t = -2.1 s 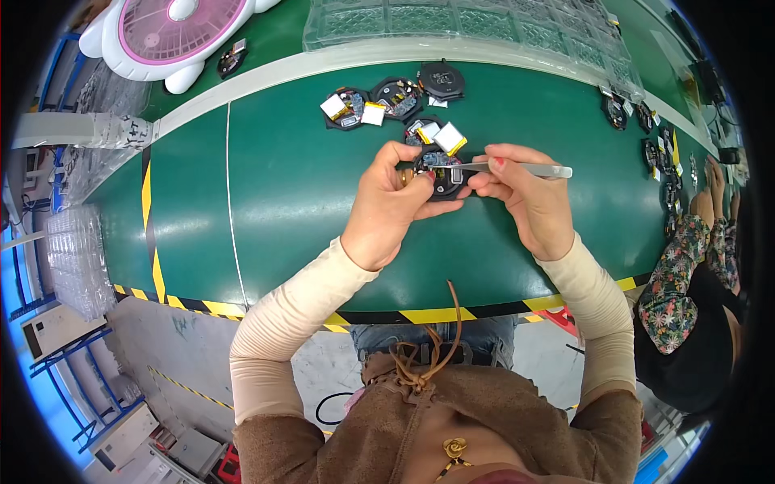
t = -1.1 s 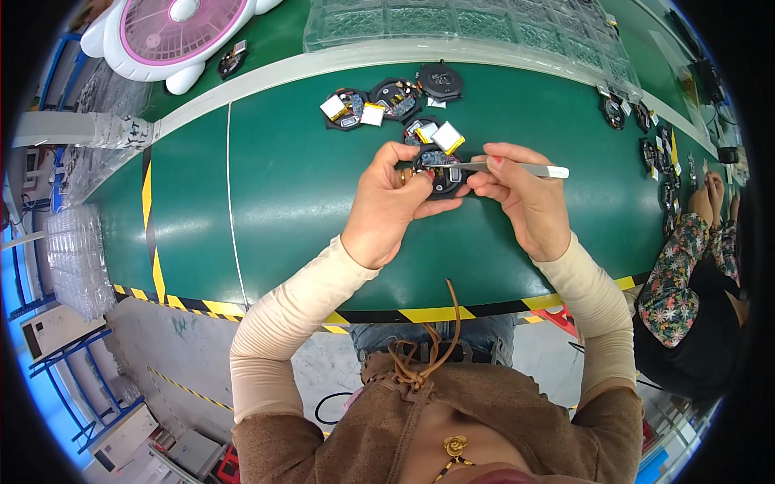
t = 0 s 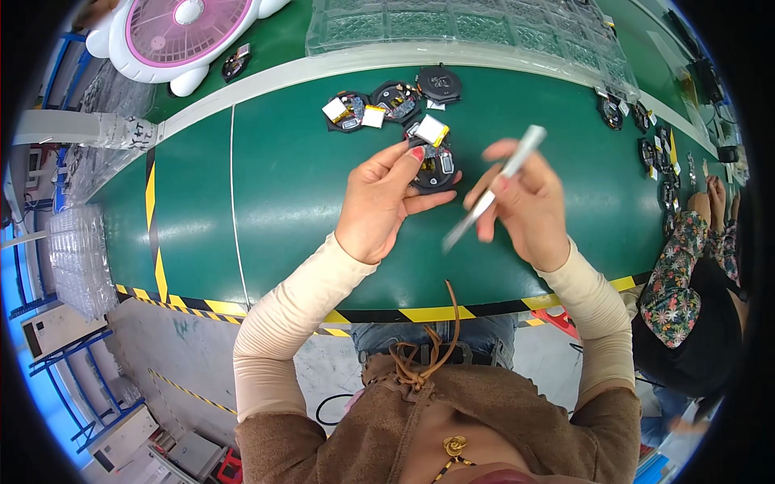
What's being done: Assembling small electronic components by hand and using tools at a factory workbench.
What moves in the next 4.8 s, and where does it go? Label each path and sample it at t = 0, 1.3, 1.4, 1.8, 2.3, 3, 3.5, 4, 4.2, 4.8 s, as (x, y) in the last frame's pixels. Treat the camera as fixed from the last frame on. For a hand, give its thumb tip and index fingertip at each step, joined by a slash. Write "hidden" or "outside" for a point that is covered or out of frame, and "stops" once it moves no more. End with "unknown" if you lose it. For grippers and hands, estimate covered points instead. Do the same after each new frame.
metal tweezers: (494, 190) (464, 180) (470, 186) (451, 111) (502, 139) (489, 171) (487, 186) (503, 180) (499, 185) (496, 185)
black watch case with battery: (431, 166) (441, 167) (468, 180) (604, 131) stops
black watch case with battery: (438, 83) (438, 83) (438, 83) (434, 83) (446, 161) (447, 183) (450, 183) (448, 189) (447, 189) (446, 196)
left hand: (415, 150)/(434, 144) (419, 147)/(447, 153) (438, 164)/(460, 170) (445, 170)/(463, 163) (431, 168)/(446, 147) (438, 176)/(428, 168) (439, 181)/(433, 175) (441, 185)/(434, 182) (436, 186)/(434, 184) (442, 186)/(442, 156)
right hand: (510, 167)/(494, 138) (477, 193)/(471, 176) (485, 196)/(482, 182) (471, 109)/(455, 80) (483, 159)/(474, 146) (468, 192)/(459, 161) (466, 197)/(462, 163) (473, 197)/(464, 170) (470, 200)/(462, 173) (472, 202)/(462, 177)

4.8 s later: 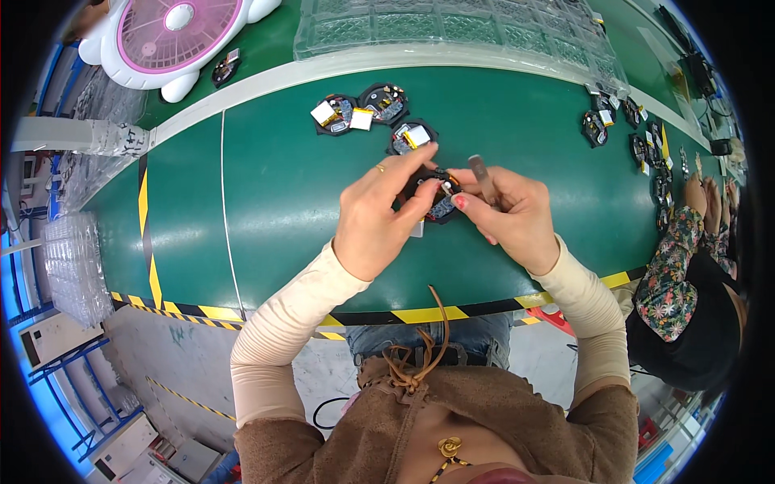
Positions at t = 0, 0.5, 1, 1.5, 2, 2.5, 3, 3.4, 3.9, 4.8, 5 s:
metal tweezers: (486, 184) (445, 230) (488, 186) (527, 179) (496, 161) (485, 173) (487, 168) (486, 190) (484, 170) (490, 170) (491, 170)
black watch case with battery: (436, 196) (434, 183) (445, 192) (427, 179) (426, 179) (424, 176) (422, 174) (419, 172) (426, 175) stops
left hand: (431, 186)/(431, 156) (415, 174)/(423, 143) (431, 189)/(444, 162) (420, 179)/(427, 165) (417, 179)/(417, 163) (416, 174)/(417, 162) (413, 170)/(418, 161) (412, 167)/(415, 159) (418, 173)/(418, 159) stops
right hand: (462, 202)/(452, 177) (454, 217)/(439, 196) (476, 180)/(471, 159) (549, 149)/(508, 157) (501, 159)/(482, 147) (484, 167)/(465, 158) (485, 167)/(467, 155) (471, 190)/(461, 171) (489, 162)/(468, 154) (489, 162)/(473, 150) (491, 162)/(475, 150)

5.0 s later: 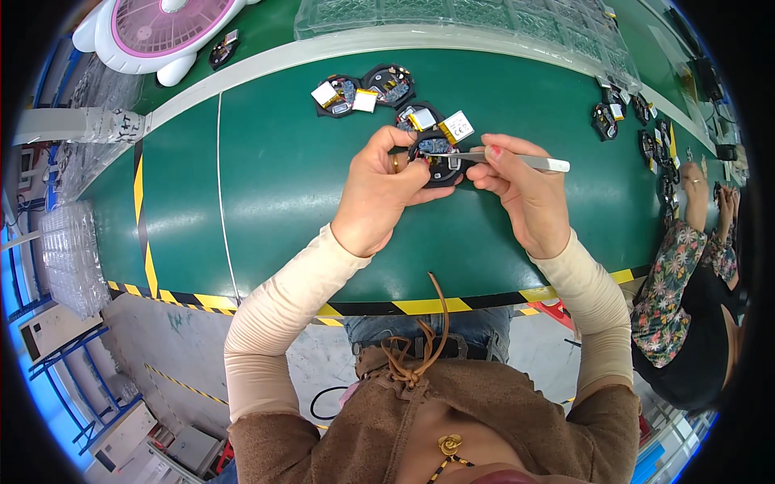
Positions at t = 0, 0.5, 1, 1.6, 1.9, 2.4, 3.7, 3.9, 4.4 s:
metal tweezers: (499, 159) (499, 156) (500, 157) (505, 153) (472, 197) (449, 215) (511, 350) (519, 354) (532, 355)
right hand: (500, 150)/(483, 137) (504, 148)/(487, 135) (503, 147)/(485, 137) (500, 145)/(488, 125) (470, 187)/(446, 181) (438, 204)/(429, 211) (474, 369)/(463, 355) (488, 372)/(481, 360) (507, 377)/(509, 363)

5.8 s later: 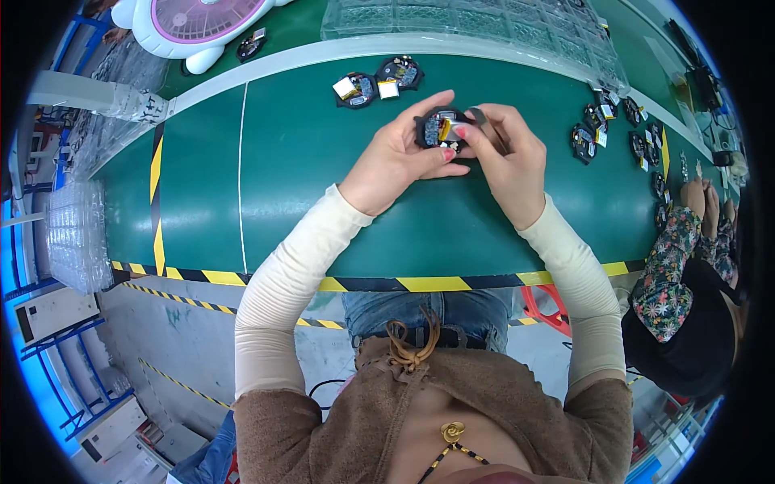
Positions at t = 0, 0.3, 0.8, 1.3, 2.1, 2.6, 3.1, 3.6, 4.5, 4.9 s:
metal tweezers: (490, 133) (478, 141) (482, 107) (478, 123) (476, 133) (486, 128) (482, 133) (484, 135) (465, 147) (469, 152)
black watch case with battery: (442, 129) (443, 131) (429, 117) (435, 143) (433, 135) (435, 142) (432, 141) (433, 146) (420, 141) (428, 146)
left hand: (448, 154)/(453, 102) (445, 155)/(445, 97) (427, 135)/(425, 115) (428, 138)/(424, 126) (430, 138)/(422, 133) (430, 142)/(422, 140) (428, 140)/(425, 137) (428, 136)/(422, 130) (423, 145)/(431, 109) (416, 136)/(429, 116)
right hand: (463, 130)/(472, 112) (453, 140)/(464, 122) (466, 123)/(465, 111) (456, 138)/(444, 124) (452, 147)/(448, 124) (454, 144)/(447, 123) (454, 146)/(448, 125) (455, 152)/(448, 127) (463, 142)/(456, 125) (464, 143)/(457, 125)

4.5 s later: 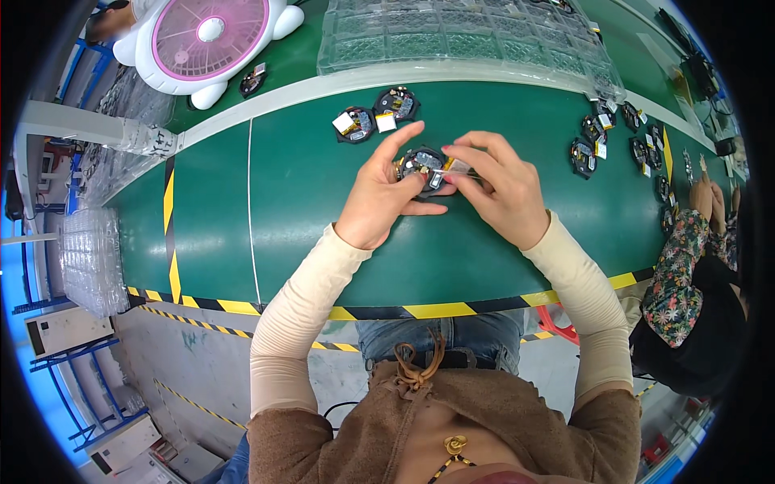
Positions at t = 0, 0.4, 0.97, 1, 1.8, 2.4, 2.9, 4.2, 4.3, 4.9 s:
metal tweezers: (466, 175) (470, 180) (534, 163) (525, 166) (481, 172) (479, 174) (483, 166) (487, 168) (487, 168) (491, 160)
black watch case with battery: (423, 171) (431, 175) (422, 169) (421, 169) (422, 169) (425, 170) (425, 168) (435, 166) stops
left hand: (425, 176)/(431, 138) (418, 167)/(430, 145) (412, 164)/(431, 152) (411, 164)/(433, 154) (414, 167)/(435, 161) (418, 169)/(437, 159) (417, 168)/(437, 153) (426, 172)/(440, 148) (426, 171)/(439, 147) (427, 165)/(445, 149)
right hand: (464, 170)/(456, 155) (465, 171)/(457, 155) (545, 132)/(507, 137) (539, 137)/(503, 141) (483, 166)/(469, 157) (477, 171)/(461, 162) (485, 160)/(469, 151) (492, 157)/(476, 147) (492, 158)/(477, 146) (496, 151)/(481, 137)

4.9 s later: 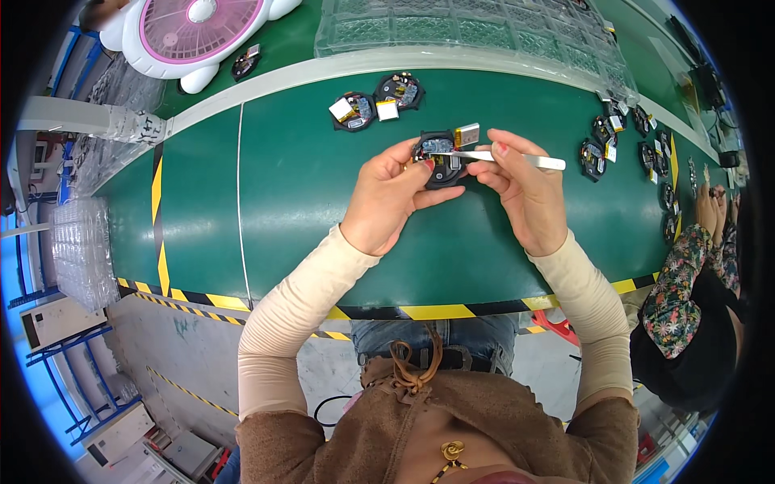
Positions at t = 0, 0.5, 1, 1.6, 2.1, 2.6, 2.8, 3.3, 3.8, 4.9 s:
metal tweezers: (498, 157) (459, 212) (462, 202) (465, 192) (421, 81) (511, 154) (504, 170) (502, 181) (513, 181) (514, 188)
black watch case with battery: (441, 159) (428, 157) (439, 155) (450, 157) (587, 106) stops
black watch case with battery: (398, 92) (398, 92) (398, 92) (398, 92) (404, 90) (439, 166) (438, 161) (433, 165) (436, 172) (437, 187)
black watch case with battery: (352, 111) (352, 111) (352, 111) (352, 111) (354, 107) (343, 140) stops
left hand: (430, 160)/(449, 143) (414, 143)/(437, 137) (415, 136)/(447, 145) (420, 141)/(439, 136) (373, 123)/(380, 107) (431, 159)/(423, 134) (430, 161)/(421, 151) (429, 164)/(423, 156) (428, 169)/(423, 163) (439, 187)/(432, 143)
right hand: (505, 149)/(488, 132) (459, 198)/(443, 195) unknown

